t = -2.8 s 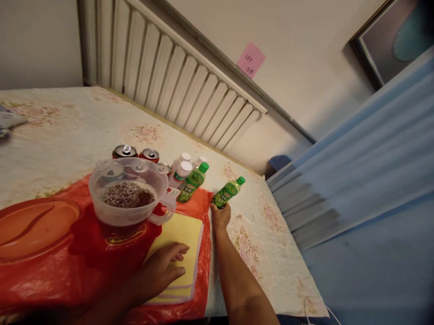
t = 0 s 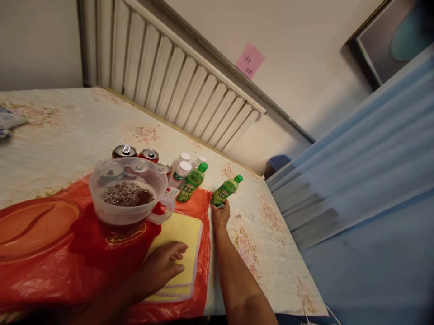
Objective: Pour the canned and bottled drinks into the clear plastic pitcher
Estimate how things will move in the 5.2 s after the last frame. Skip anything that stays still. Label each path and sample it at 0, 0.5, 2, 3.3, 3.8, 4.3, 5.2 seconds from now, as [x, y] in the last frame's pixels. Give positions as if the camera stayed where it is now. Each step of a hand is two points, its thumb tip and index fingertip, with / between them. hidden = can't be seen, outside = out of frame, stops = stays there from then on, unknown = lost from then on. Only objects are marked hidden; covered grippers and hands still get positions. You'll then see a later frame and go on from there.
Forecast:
green tea bottle: [191, 182] [191, 182] [191, 245] [187, 265] [182, 261] [172, 272] [155, 208]
green bottle cap: [203, 167] [203, 167] [213, 222] [171, 237] [169, 242] stops
clear plastic pitcher: [128, 200] [128, 200] [128, 200] [128, 200] [128, 200] [128, 201] [213, 217]
left hand: [179, 265]/[188, 250] [179, 268]/[188, 252] [175, 277]/[183, 245] [157, 309]/[176, 265] [147, 311]/[172, 255] outside/[159, 273] [134, 237]/[140, 210]
right hand: [215, 204]/[223, 198] [216, 209]/[220, 202] [205, 239]/[211, 217] [166, 241]/[173, 232] [178, 214]/[172, 209] [165, 192]/[172, 210] [261, 188]/[272, 213]

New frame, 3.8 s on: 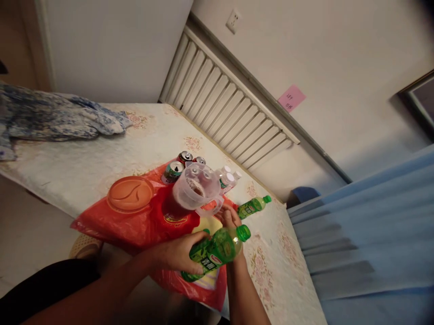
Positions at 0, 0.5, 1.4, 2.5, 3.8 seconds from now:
green tea bottle: [217, 250] [213, 254] [200, 202] [194, 200] [194, 201]
clear plastic pitcher: [193, 192] [193, 191] [259, 218] [246, 222] [239, 218]
left hand: [198, 273]/[214, 242] [191, 275]/[208, 249] [193, 217]/[197, 200] [185, 217]/[188, 201] [186, 218]/[188, 204]
right hand: [225, 210]/[218, 206] [222, 191]/[223, 206] [302, 206]/[309, 228] [278, 197]/[286, 218] [264, 189]/[275, 207]

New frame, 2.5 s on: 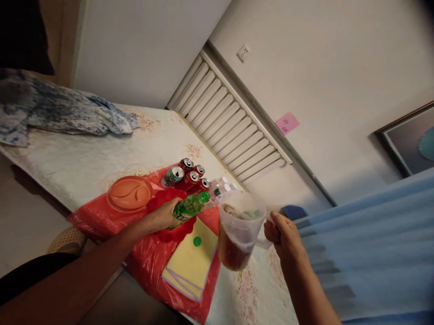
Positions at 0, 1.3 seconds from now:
right hand: [271, 210]/[277, 231] [260, 202]/[268, 220]

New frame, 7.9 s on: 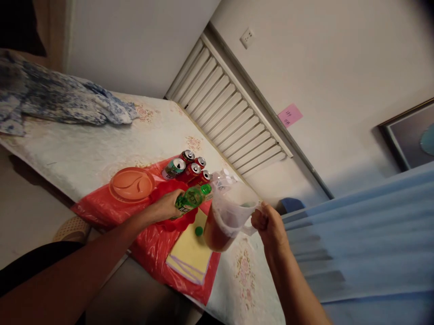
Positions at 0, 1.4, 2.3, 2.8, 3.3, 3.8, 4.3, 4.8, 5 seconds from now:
green tea bottle: hidden [169, 171] [168, 172] [177, 198] [214, 240] [222, 237] stops
green bottle cap: [199, 231] [199, 231] [199, 231] [199, 231] [223, 231] [254, 230] [246, 229] stops
clear plastic pitcher: [227, 219] [198, 190] [196, 193] [201, 190] stops
right hand: [262, 201]/[266, 219] [228, 194]/[224, 206] [224, 201]/[219, 212] [204, 229]/[209, 223] unknown

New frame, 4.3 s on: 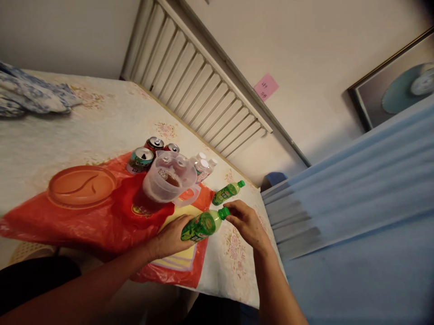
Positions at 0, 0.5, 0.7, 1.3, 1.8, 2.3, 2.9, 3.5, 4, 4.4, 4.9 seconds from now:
green tea bottle: [203, 226] [202, 226] [203, 225] [205, 227] [237, 216] [238, 204] [235, 204] stops
green bottle cap: [225, 212] [225, 213] [226, 213] [227, 214] [258, 206] [254, 196] [251, 195] stops
left hand: [192, 239]/[198, 221] [193, 240]/[198, 222] [193, 239]/[198, 222] [194, 243]/[203, 222] [192, 237]/[197, 224] [191, 234]/[193, 224] [192, 234]/[193, 225] [192, 235]/[193, 226] [191, 235]/[193, 226] [190, 235]/[193, 226] [184, 236]/[192, 228]
right hand: [225, 215]/[224, 208] [222, 216]/[223, 210] [222, 222]/[226, 203] [203, 239]/[207, 219] [237, 218]/[241, 211] [237, 204]/[241, 201] [228, 208]/[233, 205] [224, 211]/[227, 209] stops

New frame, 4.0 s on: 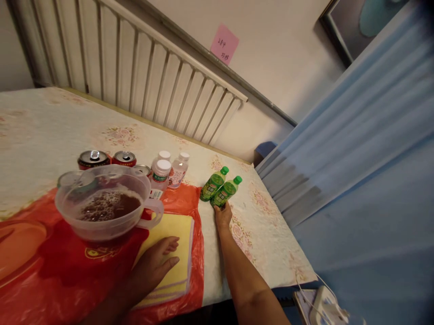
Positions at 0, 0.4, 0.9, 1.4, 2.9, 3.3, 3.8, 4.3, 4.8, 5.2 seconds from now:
left hand: [176, 256]/[178, 241] [175, 256]/[178, 242] [169, 259]/[177, 245] [169, 258]/[172, 253] [167, 259]/[169, 254] [167, 259]/[169, 255] [166, 261]/[170, 258] [165, 263]/[170, 256] [167, 263]/[169, 245] [168, 265]/[169, 246]
right hand: [216, 205]/[220, 201] [216, 205]/[220, 201] [216, 208]/[222, 202] [216, 223]/[219, 214] [214, 245]/[213, 233] stops

